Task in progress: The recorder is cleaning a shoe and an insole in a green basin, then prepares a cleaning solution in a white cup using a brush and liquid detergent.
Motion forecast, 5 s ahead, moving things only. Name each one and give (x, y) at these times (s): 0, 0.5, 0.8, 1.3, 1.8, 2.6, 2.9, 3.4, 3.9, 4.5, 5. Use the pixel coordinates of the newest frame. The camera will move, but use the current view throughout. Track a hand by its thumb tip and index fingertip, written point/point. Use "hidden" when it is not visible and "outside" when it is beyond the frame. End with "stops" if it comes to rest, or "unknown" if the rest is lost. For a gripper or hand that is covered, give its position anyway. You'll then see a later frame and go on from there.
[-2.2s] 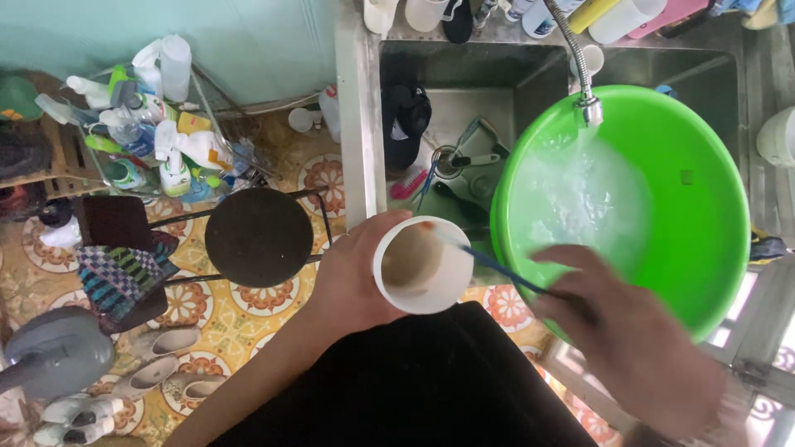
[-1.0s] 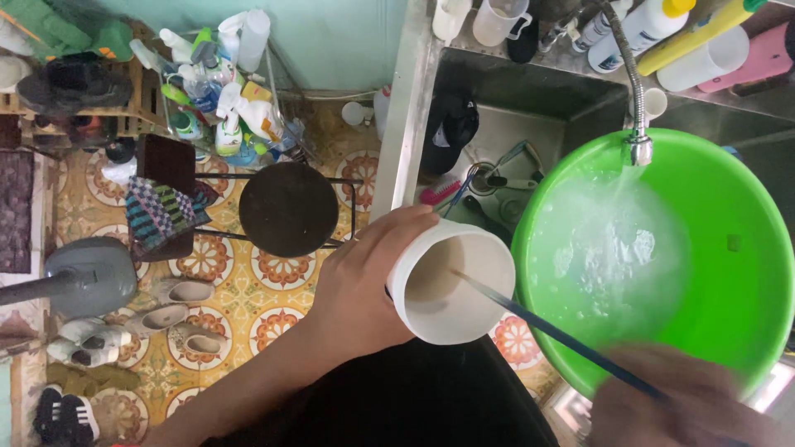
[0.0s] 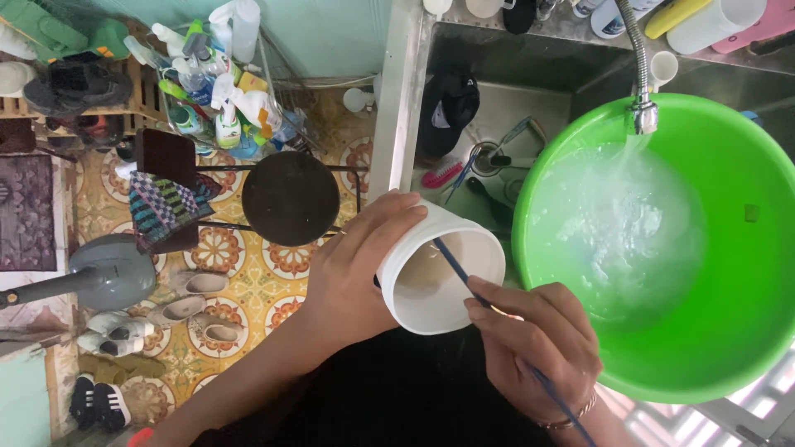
white plastic cup: (441, 269) (430, 260) (420, 252) (427, 257) (430, 263) (427, 258) (434, 260) (447, 245) (435, 204) (436, 166) (472, 217)
blue-handled paintbrush: (503, 329) (549, 288) (565, 269) (571, 293) (499, 336) (508, 313) (478, 321) (519, 296) (651, 296) (649, 305) (574, 298)
left hand: (437, 279)/(418, 209) (430, 266)/(409, 203) (428, 265)/(393, 195) (427, 268)/(402, 199) (428, 275)/(409, 209) (425, 269)/(408, 206) (429, 273)/(415, 205) (445, 257)/(434, 197) (420, 229)/(435, 179) (437, 180)/(466, 156) (471, 237)/(470, 174)
right hand: (475, 299)/(481, 308) (506, 292)/(524, 294) (584, 271)/(600, 278) (590, 278)/(614, 284) (447, 318)/(460, 328) (462, 283)/(477, 296) (446, 298)/(458, 306) (473, 285)/(486, 294) (639, 283)/(643, 300) (642, 296)/(656, 306) (594, 298)/(619, 305)

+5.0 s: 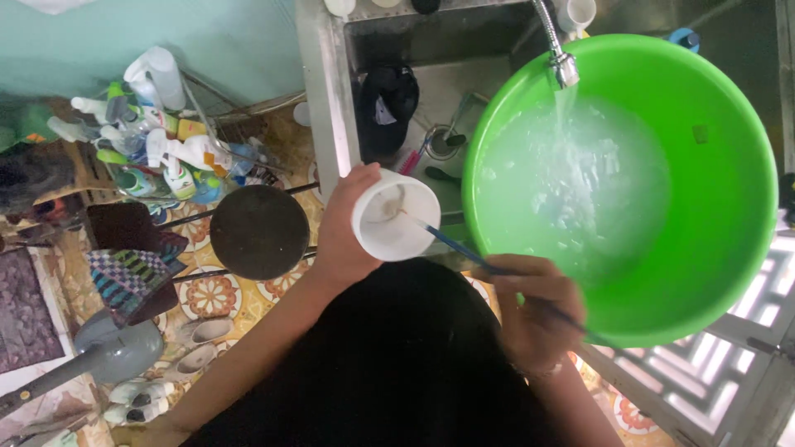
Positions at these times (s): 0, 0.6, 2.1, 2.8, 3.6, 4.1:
white plastic cup: (395, 217) (378, 249) (564, 118) (562, 117) (480, 221) (394, 266)
blue-handled paintbrush: (503, 273) (440, 282) (746, 277) (741, 258) (556, 254) (445, 293)
left hand: (404, 235)/(376, 177) (392, 264)/(358, 211) (591, 136)/(545, 107) (588, 132)/(543, 107) (479, 245)/(459, 177) (406, 286)/(359, 227)
right hand: (522, 267)/(546, 268) (416, 274)/(414, 276) (780, 297)/(788, 284) (770, 271)/(777, 256) (540, 241)/(551, 245) (431, 273)/(444, 282)

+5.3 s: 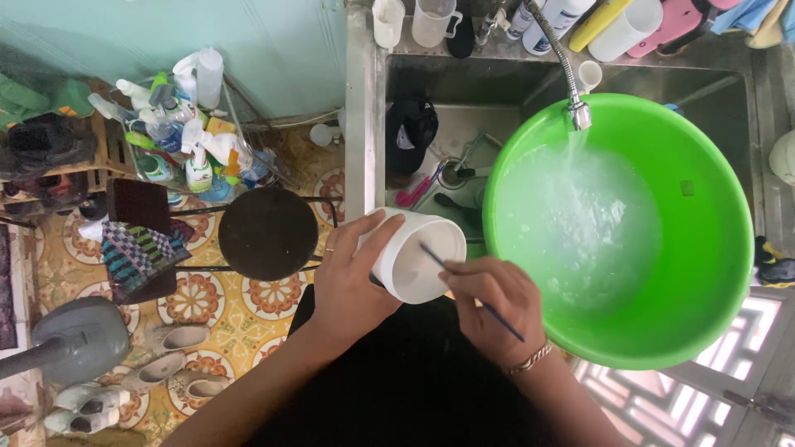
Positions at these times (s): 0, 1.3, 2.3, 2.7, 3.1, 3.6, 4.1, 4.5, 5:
blue-handled paintbrush: (463, 284) (456, 293) (475, 284) (467, 302) (461, 288) (459, 294) (472, 286) (482, 286) (471, 282)
left hand: (415, 276)/(398, 218) (421, 284)/(401, 223) (420, 287)/(402, 224) (421, 289)/(403, 224) (422, 289)/(402, 222) (423, 288)/(405, 222) (422, 284)/(405, 220) (421, 279)/(407, 215) (415, 276)/(412, 210)
right hand: (451, 275)/(461, 278) (430, 291)/(447, 297) (450, 272)/(464, 282) (447, 273)/(465, 290) (431, 295)/(452, 304) (445, 277)/(462, 292) (456, 262)/(468, 280) (442, 289)/(460, 302) (449, 277)/(465, 289)

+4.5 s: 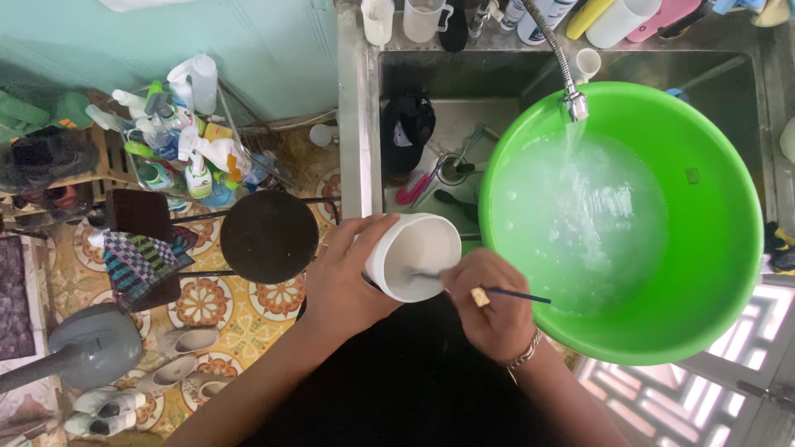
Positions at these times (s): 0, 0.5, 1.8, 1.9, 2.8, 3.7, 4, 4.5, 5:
white plastic cup: (412, 257) (415, 252) (373, 169) (372, 163) (414, 224) (390, 234) (414, 255) (403, 224) (400, 230)
blue-handled paintbrush: (476, 286) (461, 283) (543, 267) (541, 270) (557, 289) (391, 207) (425, 243) (425, 233) (416, 232)
left hand: (415, 281)/(395, 218) (409, 278)/(401, 212) (368, 188)/(401, 159) (371, 183)/(402, 158) (408, 241)/(395, 186) (408, 266)/(374, 211) (416, 277)/(398, 221) (377, 277)/(345, 212) (330, 301)/(316, 267)
right hand: (436, 290)/(454, 303) (442, 278)/(458, 290) (558, 263)/(567, 281) (557, 267)/(566, 283) (586, 295)/(599, 305) (556, 264)/(551, 240) (430, 282)/(438, 236) (417, 231)/(425, 218) (403, 234)/(415, 231)

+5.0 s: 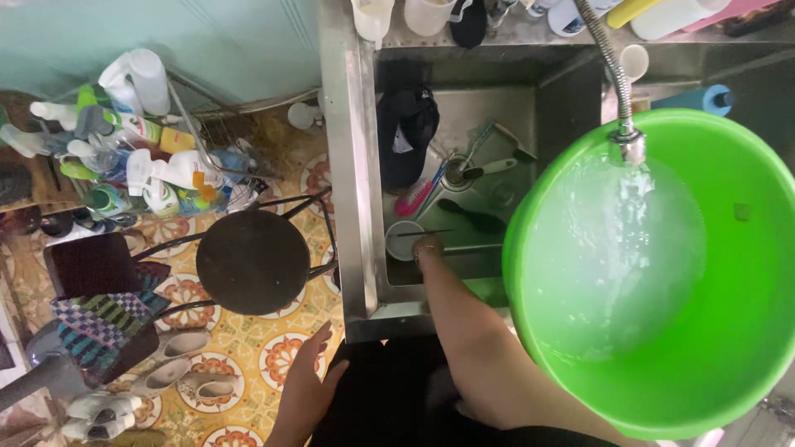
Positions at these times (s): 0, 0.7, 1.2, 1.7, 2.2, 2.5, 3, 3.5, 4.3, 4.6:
blue-handled paintbrush: (420, 232) (431, 233) (440, 233) stops
white detergent bottle: (578, 17) (578, 17) outside outside outside (585, 389) (520, 380) (517, 395) (597, 441) outside
yellow bottle cap: outside outside outside outside outside (616, 400) (523, 423) (525, 444) (494, 436) outside
left hand: (345, 364)/(325, 324) (371, 230)/(333, 208) (382, 207)/(334, 184) (380, 204)/(339, 183) (383, 214)/(330, 185) (531, 366)/(555, 330) outside/(553, 428) outside/(560, 445) outside/(486, 439) outside/(530, 437)
right hand: (408, 243)/(420, 236) (448, 206)/(437, 194) outside outside outside (556, 405)/(652, 375) (507, 399)/(535, 361) (492, 436)/(530, 379) outside/(624, 435) outside

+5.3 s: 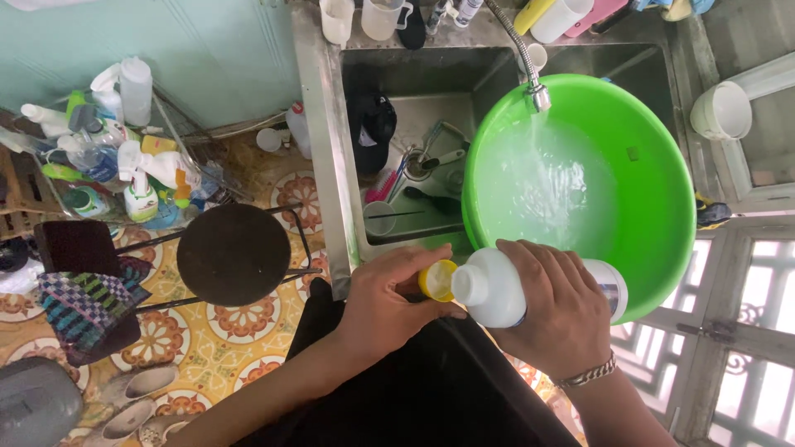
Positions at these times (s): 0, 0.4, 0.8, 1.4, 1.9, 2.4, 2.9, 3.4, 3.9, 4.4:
white detergent bottle: (538, 289) (537, 288) (533, 285) (492, 303) (502, 324) (502, 329) (494, 289) (492, 291) (506, 293) (509, 295)
yellow bottle cap: (439, 281) (437, 279) (435, 278) (381, 252) (362, 221) (388, 235) (425, 255) (432, 278) stops
left hand: (460, 313)/(452, 248) (456, 310)/(448, 245) (455, 310)/(447, 245) (407, 282)/(390, 234) (375, 232)/(362, 207) (372, 223)/(380, 213) (439, 276)/(423, 232) (445, 302)/(437, 258) stops
right hand: (478, 297)/(504, 244) (475, 298)/(502, 242) (478, 297)/(499, 239) (463, 324)/(489, 263) (471, 339)/(493, 291) (474, 348)/(498, 296) (470, 311)/(496, 255) (453, 308)/(483, 252) stops

